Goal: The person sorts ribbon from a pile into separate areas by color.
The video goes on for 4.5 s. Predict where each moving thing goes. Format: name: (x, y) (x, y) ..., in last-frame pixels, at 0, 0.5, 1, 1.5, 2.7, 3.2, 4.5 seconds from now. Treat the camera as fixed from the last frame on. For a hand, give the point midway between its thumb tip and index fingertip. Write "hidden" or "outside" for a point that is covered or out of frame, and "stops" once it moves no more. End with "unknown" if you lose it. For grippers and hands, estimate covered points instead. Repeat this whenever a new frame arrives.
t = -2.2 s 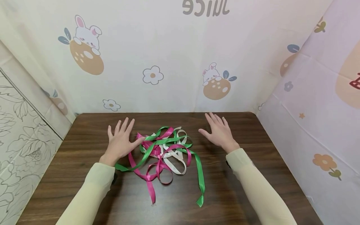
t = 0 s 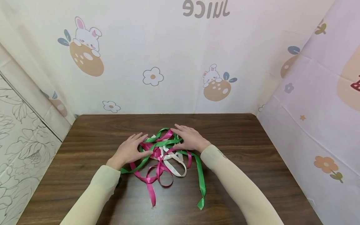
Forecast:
tangled pile of ribbons: (163, 156) (163, 156) (165, 158) (170, 163) (175, 175) stops
green satin ribbon: (183, 152) (184, 153) (179, 146) (185, 152) (188, 148) (192, 154) (192, 154)
green satin ribbon: (155, 146) (155, 145) (158, 147) (164, 154) (172, 167) stops
left hand: (155, 145) (156, 150) (161, 156) (166, 163) (172, 179) (170, 164) (171, 144)
right hand: (177, 139) (176, 144) (181, 149) (187, 154) (199, 168) (200, 152) (190, 137)

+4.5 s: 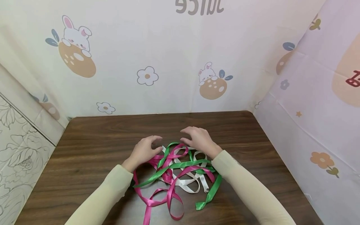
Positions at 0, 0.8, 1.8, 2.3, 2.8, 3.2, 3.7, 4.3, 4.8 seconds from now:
green satin ribbon: (190, 154) (190, 154) (190, 155) (187, 148) (178, 133) (179, 129) (177, 127) (175, 127) (173, 128)
left hand: (167, 144) (173, 148) (173, 145) (172, 140) (169, 136) (165, 134) (154, 131) (144, 129) (130, 127)
right hand: (187, 136) (183, 143) (183, 141) (185, 136) (188, 133) (193, 130) (198, 127) (203, 127) (212, 130)

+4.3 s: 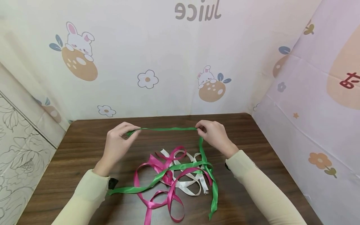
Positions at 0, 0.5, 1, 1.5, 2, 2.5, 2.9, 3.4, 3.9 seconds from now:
left hand: (144, 131) (130, 128) (120, 126) (113, 126) (110, 128) (111, 130) (114, 130) (117, 130) (118, 129)
right hand: (202, 129) (211, 132) (219, 134) (228, 135) (238, 136) (242, 134) (241, 129) (239, 124) (236, 123)

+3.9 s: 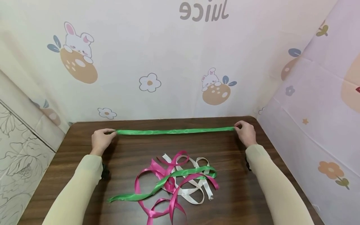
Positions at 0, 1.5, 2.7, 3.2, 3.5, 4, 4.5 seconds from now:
left hand: (119, 132) (115, 133) (118, 129) (130, 134) (135, 140) (144, 150) (156, 162)
right hand: (241, 127) (243, 127) (245, 121) (235, 128) (231, 133) (222, 141) (213, 151)

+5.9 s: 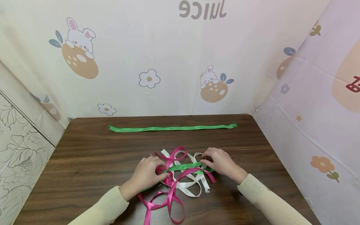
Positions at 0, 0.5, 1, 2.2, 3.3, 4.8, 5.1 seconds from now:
green satin ribbon: (170, 169) (172, 168) (172, 168) (174, 149) (175, 144) (174, 133) (175, 134)
left hand: (172, 173) (169, 176) (164, 172) (154, 153) (139, 149) (119, 133) (116, 132)
right hand: (207, 162) (207, 166) (208, 167) (214, 151) (231, 143) (240, 136) (244, 136)

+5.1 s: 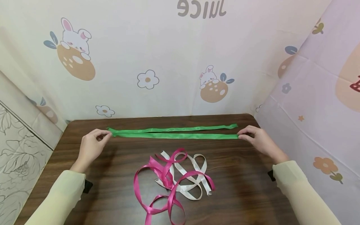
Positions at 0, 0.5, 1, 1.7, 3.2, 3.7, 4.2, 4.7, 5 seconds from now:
left hand: (115, 134) (117, 137) (121, 137) (125, 135) (120, 132) (124, 130) (129, 131) (134, 136) (140, 140)
right hand: (245, 137) (247, 135) (242, 133) (238, 133) (240, 131) (241, 126) (234, 126) (229, 131) (224, 134)

